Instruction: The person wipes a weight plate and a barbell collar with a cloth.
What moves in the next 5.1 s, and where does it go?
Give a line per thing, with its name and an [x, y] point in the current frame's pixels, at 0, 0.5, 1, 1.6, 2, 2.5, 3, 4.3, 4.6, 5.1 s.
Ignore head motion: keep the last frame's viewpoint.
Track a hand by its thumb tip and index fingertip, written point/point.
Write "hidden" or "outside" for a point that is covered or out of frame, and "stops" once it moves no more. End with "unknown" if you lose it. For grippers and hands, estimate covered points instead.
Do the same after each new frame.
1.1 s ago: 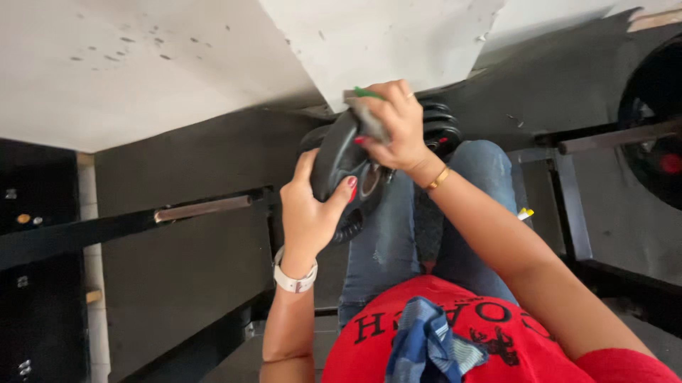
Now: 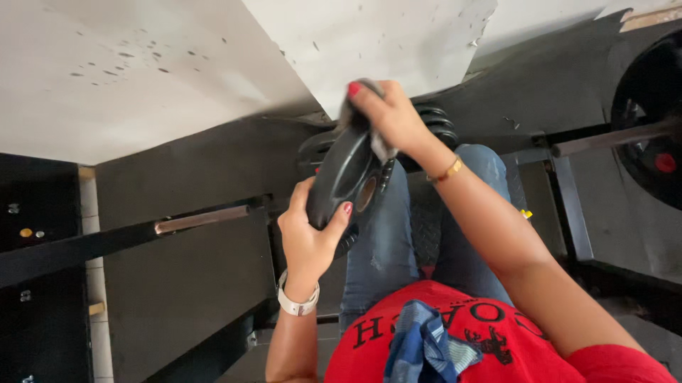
black weight plate: [352, 170] [347, 205] [370, 185] [381, 168] [354, 188] [347, 178] [347, 177] [369, 180] [349, 182] [351, 170]
gray cleaning cloth: [371, 119] [386, 134] [391, 112] [350, 179] [383, 138] [384, 125] [372, 158] [408, 113] [345, 160] [368, 114]
left hand: [350, 211]/[325, 189] [332, 254]/[309, 240] [373, 246]/[337, 219] [347, 207]/[334, 192] [351, 218]/[321, 204] [347, 204]/[316, 190] [340, 194]/[312, 182] [363, 206]/[338, 189] [362, 204]/[328, 182] [344, 201]/[320, 189]
right hand: [345, 104]/[353, 119] [388, 126]/[387, 148] [360, 130]/[377, 132] [329, 212]/[326, 189] [368, 114]/[362, 141] [383, 157]/[382, 114] [365, 183]/[357, 164] [434, 80]/[384, 125] [363, 205]/[328, 156] [372, 122]/[360, 99]

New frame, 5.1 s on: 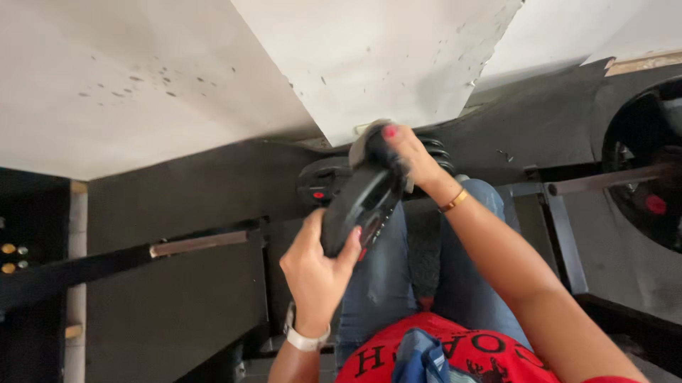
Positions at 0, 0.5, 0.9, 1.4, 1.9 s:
black weight plate: [364, 204] [351, 211] [348, 208] [345, 223] [366, 215]
gray cleaning cloth: [380, 149] [387, 226] [383, 190] [354, 194] [383, 171]
left hand: [357, 234]/[332, 221] [337, 219]/[308, 209] [348, 218]/[318, 207] [356, 229]/[326, 212] [359, 226]/[326, 213]
right hand: [384, 157]/[374, 134] [390, 243]/[383, 225] [378, 216]/[377, 185] [338, 228]/[328, 196] [368, 140]/[378, 157]

